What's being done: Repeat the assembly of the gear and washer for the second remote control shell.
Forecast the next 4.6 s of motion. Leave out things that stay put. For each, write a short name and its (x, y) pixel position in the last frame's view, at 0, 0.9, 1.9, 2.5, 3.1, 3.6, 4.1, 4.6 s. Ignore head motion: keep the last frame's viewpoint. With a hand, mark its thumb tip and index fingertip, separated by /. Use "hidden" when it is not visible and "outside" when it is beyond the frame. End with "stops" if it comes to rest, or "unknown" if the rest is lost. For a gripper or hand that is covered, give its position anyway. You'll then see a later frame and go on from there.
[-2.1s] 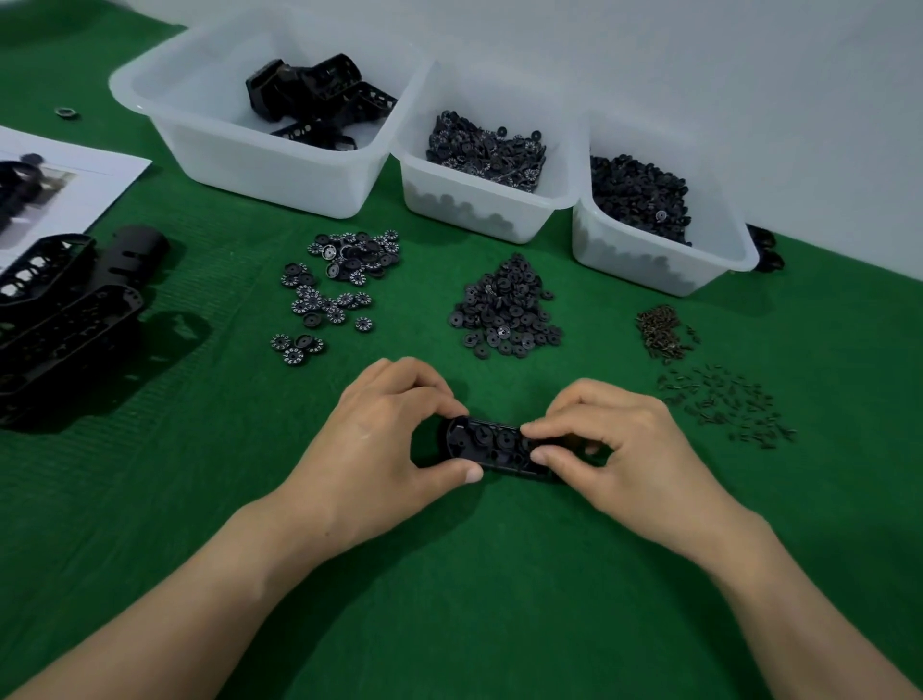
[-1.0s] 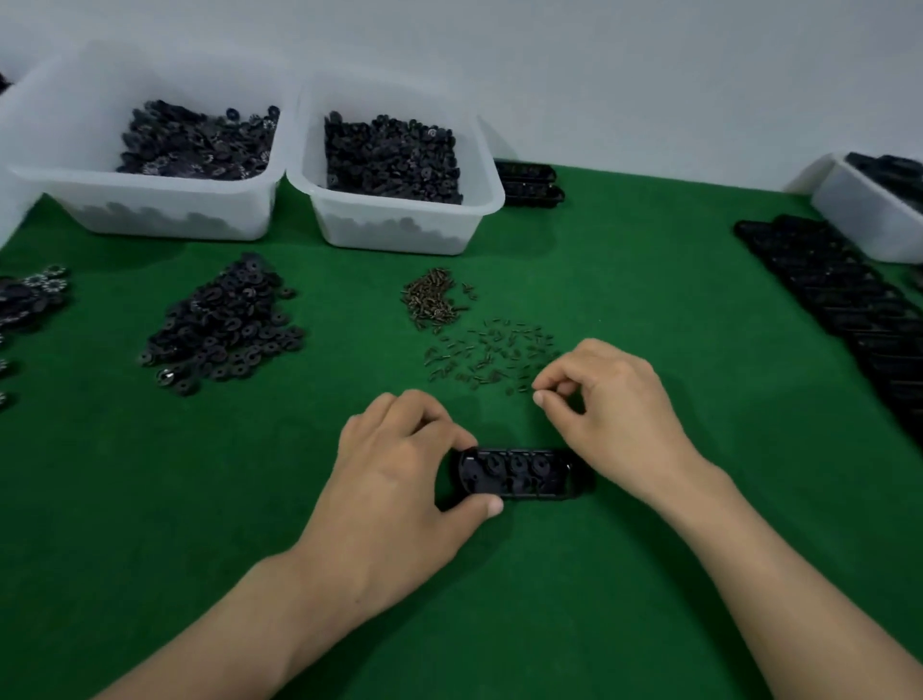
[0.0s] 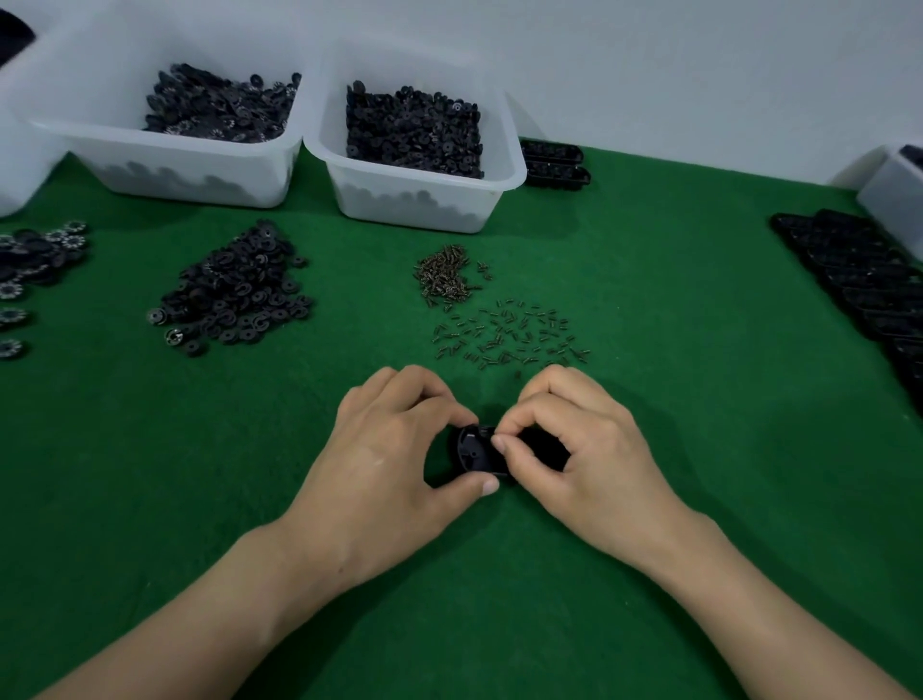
tiny metal spring: hidden (529, 384) (522, 436) hidden hidden hidden hidden hidden
tiny metal spring: hidden hidden hidden (522, 362) (543, 435) (542, 440) (541, 443) hidden
right hand: (497, 434)/(504, 437) (530, 381)/(526, 383) (522, 443)/(521, 441) (523, 358)/(516, 350) (544, 438)/(540, 439) (541, 443)/(538, 443) (543, 447)/(538, 446) (574, 442)/(567, 432)

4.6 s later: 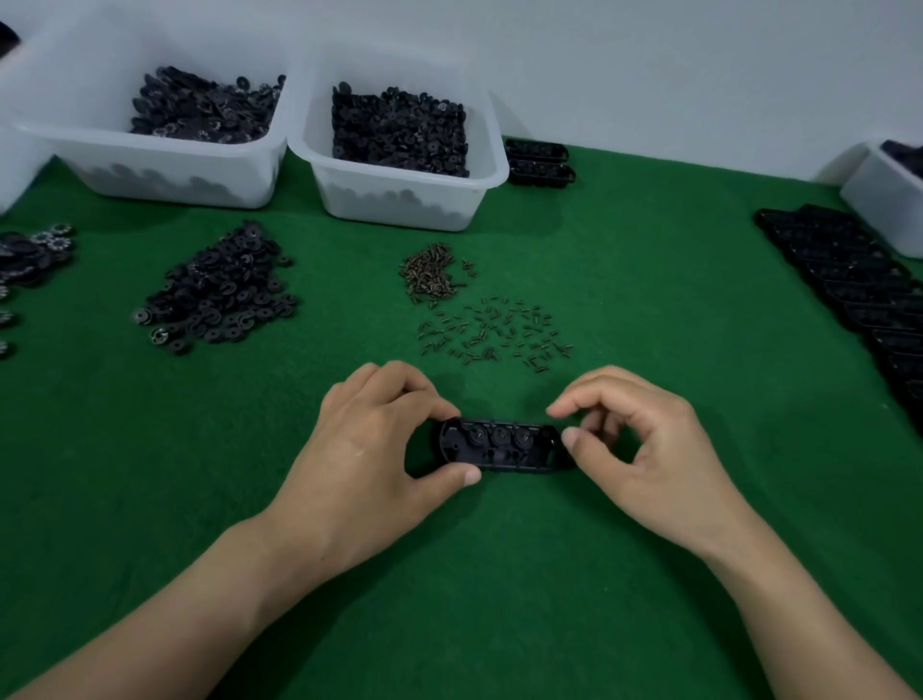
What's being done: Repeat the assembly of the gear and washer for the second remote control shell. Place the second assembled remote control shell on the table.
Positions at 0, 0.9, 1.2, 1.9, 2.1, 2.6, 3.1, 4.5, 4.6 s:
black oval plastic shell: (502, 446) (562, 195) (549, 191) (545, 198) stops
left hand: (486, 471)/(463, 420) (558, 231)/(539, 176) (551, 227)/(527, 176) (337, 333)/(351, 348) (84, 418)/(110, 422) outside outside outside outside
right hand: (555, 434)/(547, 423) (580, 217)/(581, 212) (571, 211)/(569, 206) (357, 348)/(401, 382) (154, 415)/(231, 440) outside outside outside outside

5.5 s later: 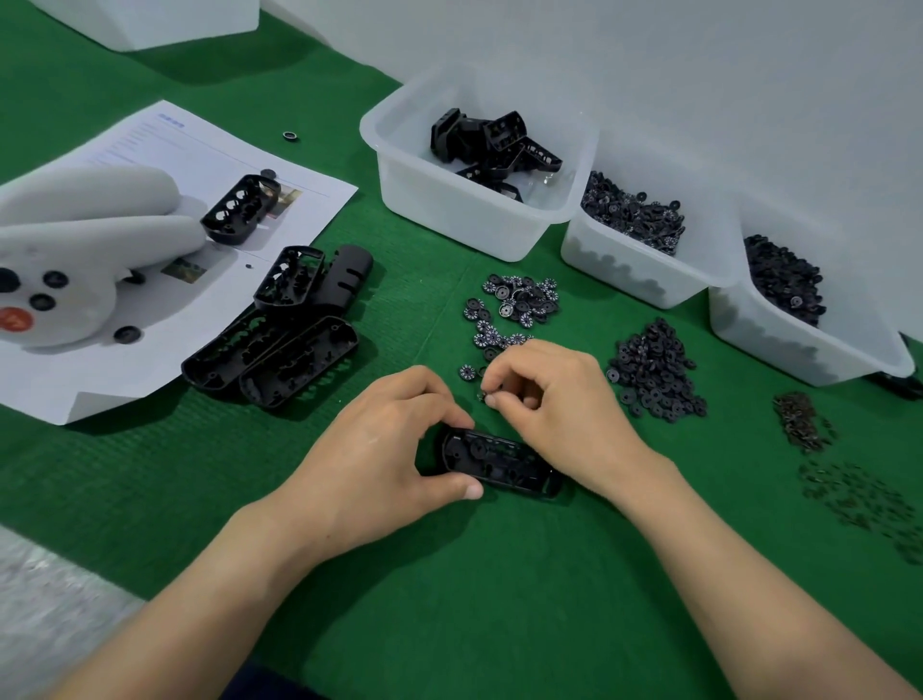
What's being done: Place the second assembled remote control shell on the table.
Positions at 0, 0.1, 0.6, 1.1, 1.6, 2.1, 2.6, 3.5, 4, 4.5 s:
black oval plastic shell: (499, 462) (499, 462) (497, 462) (497, 463) (499, 463) (501, 462) (502, 463) (500, 464) (502, 464) (563, 470)
small black numbered gear: (486, 397) (493, 406) (503, 447) (503, 454) hidden hidden hidden hidden hidden hidden
small black numbered gear: (496, 379) (496, 379) (496, 379) (496, 379) (496, 377) (471, 403) (471, 402) (525, 460) (524, 455) hidden
left hand: (490, 494)/(481, 427) (492, 494)/(482, 427) (491, 493)/(482, 431) (491, 491)/(483, 429) (491, 489)/(483, 426) (493, 493)/(484, 423) (492, 492)/(482, 427) (489, 493)/(481, 430) (491, 492)/(482, 431) (551, 493)/(544, 430)
right hand: (489, 401)/(484, 396) (497, 414)/(497, 406) (505, 451)/(498, 442) (508, 459)/(497, 447) (493, 382)/(498, 378) (506, 399)/(490, 388) (470, 411)/(460, 395) (528, 468)/(518, 457) (524, 461)/(518, 449) (616, 477)/(600, 463)

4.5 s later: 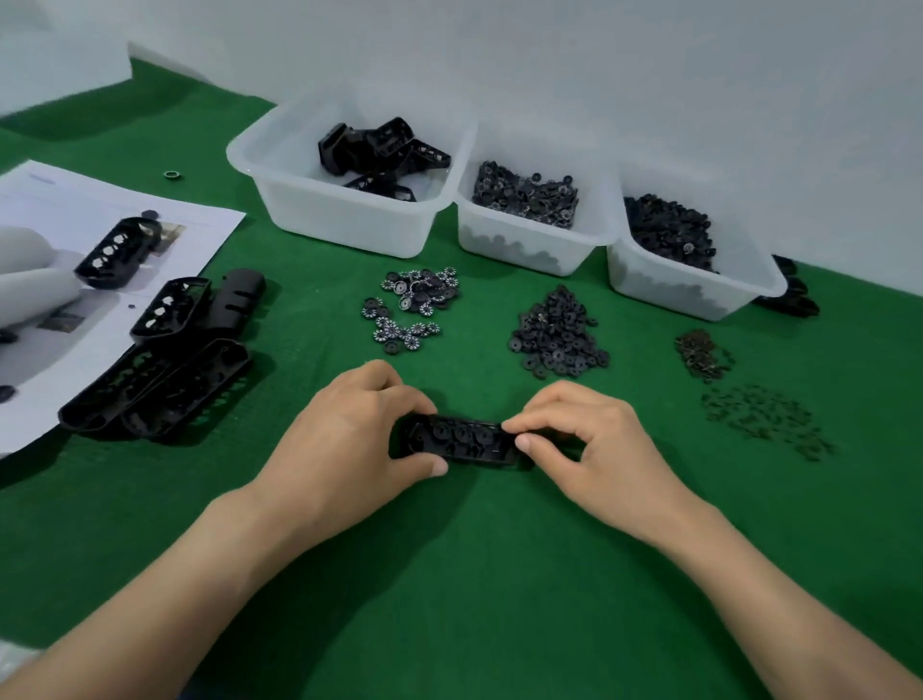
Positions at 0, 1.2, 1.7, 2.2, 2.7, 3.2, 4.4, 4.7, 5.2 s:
black oval plastic shell: (461, 440) (564, 453) stops
small black washer: hidden (571, 387) (570, 390) (543, 439) (540, 442) hidden hidden hidden hidden
small black washer: hidden hidden hidden hidden hidden (536, 370) (562, 447) hidden hidden
small black washer: hidden hidden hidden hidden hidden hidden hidden (565, 366) (561, 385)
left hand: (452, 464)/(442, 407) (558, 483)/(544, 421) (553, 476)/(540, 421) stops
right hand: (515, 436)/(498, 427) (566, 394)/(567, 389) (565, 399)/(565, 392) (543, 443)/(537, 433) (537, 449)/(529, 445) (530, 371)/(535, 371) (565, 454)/(557, 448) (562, 367)/(564, 362) (563, 394)/(559, 376)

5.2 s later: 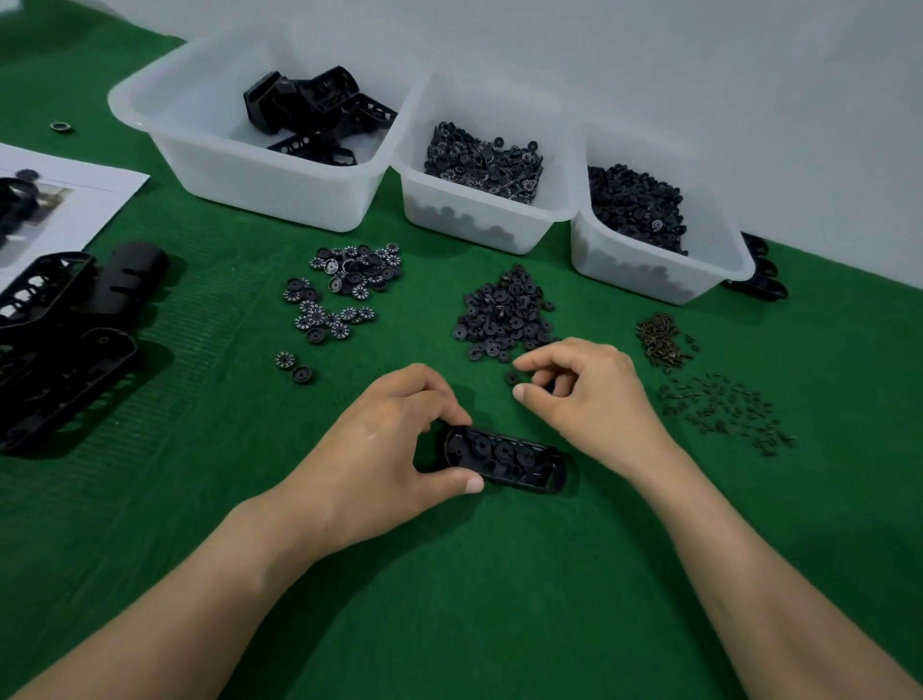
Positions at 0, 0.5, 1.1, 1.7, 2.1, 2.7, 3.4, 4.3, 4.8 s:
black oval plastic shell: (503, 459) (502, 459) (505, 461) (582, 473) (732, 510) (756, 503) stops
small black washer: (512, 378) (526, 452) (528, 459) hidden hidden hidden hidden hidden hidden
tiny metal spring: hidden hidden hidden hidden hidden (748, 438) (719, 483) hidden hidden
tiny metal spring: hidden hidden hidden hidden hidden hidden hidden (702, 432) (758, 472)
left hand: (491, 482)/(480, 426) (490, 484)/(480, 432) (494, 489)/(480, 434) (576, 500)/(554, 436) (731, 531)/(699, 466) (757, 526)/(713, 471) (760, 529)/(715, 472) (752, 527)/(710, 469) (752, 525)/(711, 469)
right hand: (513, 387)/(509, 368) (528, 458)/(515, 445) (525, 462)/(516, 452) (654, 467)/(646, 460) (793, 465)/(789, 456) (751, 428)/(752, 438) (724, 482)/(726, 486) (703, 429)/(692, 425) (754, 476)/(763, 481)

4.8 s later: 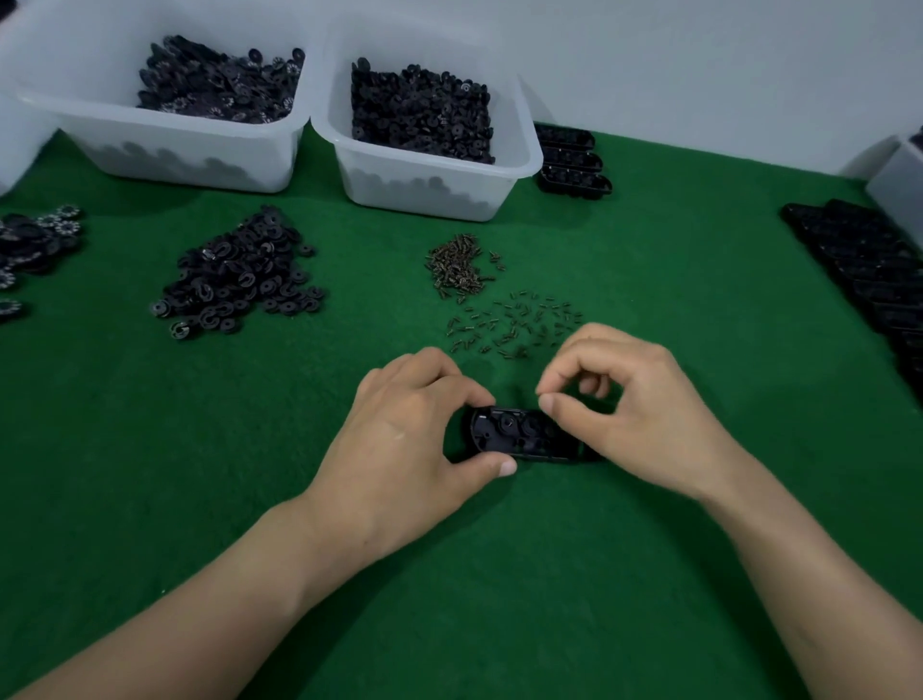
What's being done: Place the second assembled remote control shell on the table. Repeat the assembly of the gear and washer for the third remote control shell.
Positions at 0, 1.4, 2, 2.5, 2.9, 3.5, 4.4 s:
black oval plastic shell: (531, 434) (533, 435) (528, 434) (529, 435) (533, 433) (567, 357) (587, 202)
tiny metal spring: hidden (503, 356) (550, 421) (558, 427) hidden hidden hidden
left hand: (524, 462)/(497, 403) (525, 460)/(499, 402) (523, 459)/(498, 403) (524, 461)/(496, 402) (525, 461)/(496, 401) (546, 373)/(531, 290) (553, 250)/(570, 204)
right hand: (539, 402)/(541, 407) (499, 352)/(494, 355) (550, 427)/(549, 420) (563, 424)/(557, 423) (595, 421)/(567, 416) (604, 388)/(602, 381) (610, 221)/(604, 211)

